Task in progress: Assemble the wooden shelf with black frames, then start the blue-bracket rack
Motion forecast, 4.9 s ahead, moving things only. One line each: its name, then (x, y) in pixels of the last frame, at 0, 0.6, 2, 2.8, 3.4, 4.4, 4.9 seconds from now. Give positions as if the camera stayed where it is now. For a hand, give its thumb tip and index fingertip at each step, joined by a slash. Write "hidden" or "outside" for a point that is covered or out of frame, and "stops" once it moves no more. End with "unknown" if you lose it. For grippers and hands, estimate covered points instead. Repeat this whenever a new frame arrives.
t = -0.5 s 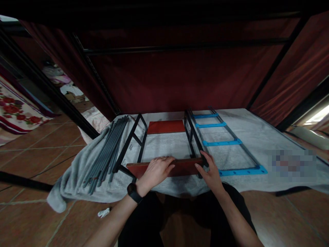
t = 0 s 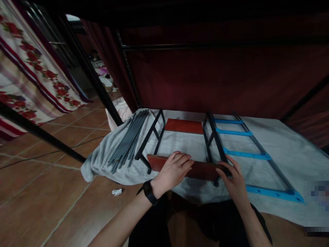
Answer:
reddish-brown wooden board: (183, 168) (186, 170) (177, 166) stops
left hand: (189, 169)/(194, 164) (135, 159)/(138, 157) (213, 160)/(216, 158) (218, 169)/(225, 160) (218, 169)/(228, 158) (218, 167)/(224, 157) (218, 168)/(223, 162)
right hand: (218, 170)/(218, 163) (217, 174)/(219, 165) (221, 170)/(223, 158) unknown

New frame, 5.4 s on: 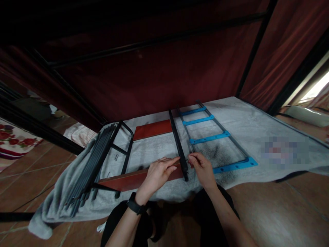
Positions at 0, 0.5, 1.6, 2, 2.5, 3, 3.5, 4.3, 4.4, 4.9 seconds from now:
right hand: (190, 157)/(188, 159) (191, 160)/(189, 159) (188, 160)/(186, 162) (187, 160)/(188, 167) (188, 161)/(187, 160) (188, 161)/(187, 160) (187, 162)/(186, 164) (187, 161)/(186, 165) (187, 160)/(187, 167) (187, 161)/(186, 163)

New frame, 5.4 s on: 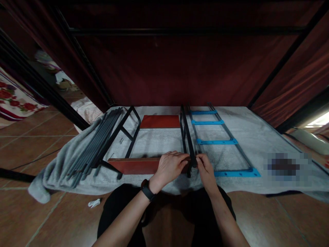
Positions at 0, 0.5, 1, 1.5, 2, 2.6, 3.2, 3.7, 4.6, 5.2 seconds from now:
left hand: (187, 162)/(191, 158) (187, 162)/(191, 158) (187, 163)/(191, 158) (187, 163)/(191, 158) (187, 162)/(190, 158) (187, 162)/(190, 158) (185, 164)/(196, 151) stops
right hand: (197, 159)/(195, 161) (197, 158)/(195, 163) (198, 159)/(195, 161) (198, 159)/(195, 159) (197, 159)/(195, 159) (200, 159)/(196, 159) (194, 172)/(190, 170) stops

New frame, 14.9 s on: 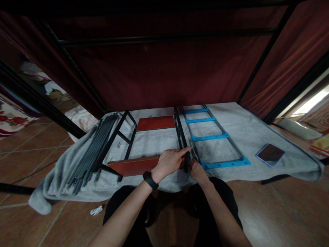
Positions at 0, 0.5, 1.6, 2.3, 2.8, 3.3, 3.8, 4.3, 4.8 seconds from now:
left hand: (182, 158)/(190, 148) (182, 159)/(190, 148) (181, 159)/(191, 147) (180, 158)/(189, 146) (180, 158)/(189, 146) (177, 160)/(189, 148) (141, 170)/(144, 159) (86, 175)/(100, 166) (98, 172)/(109, 163)
right hand: (190, 167)/(186, 166) (190, 166)/(187, 166) (190, 166)/(187, 167) (191, 153)/(189, 155) (191, 152)/(189, 155) (191, 152)/(188, 150) (184, 164)/(184, 154) (160, 169)/(155, 159) (148, 167)/(148, 159)

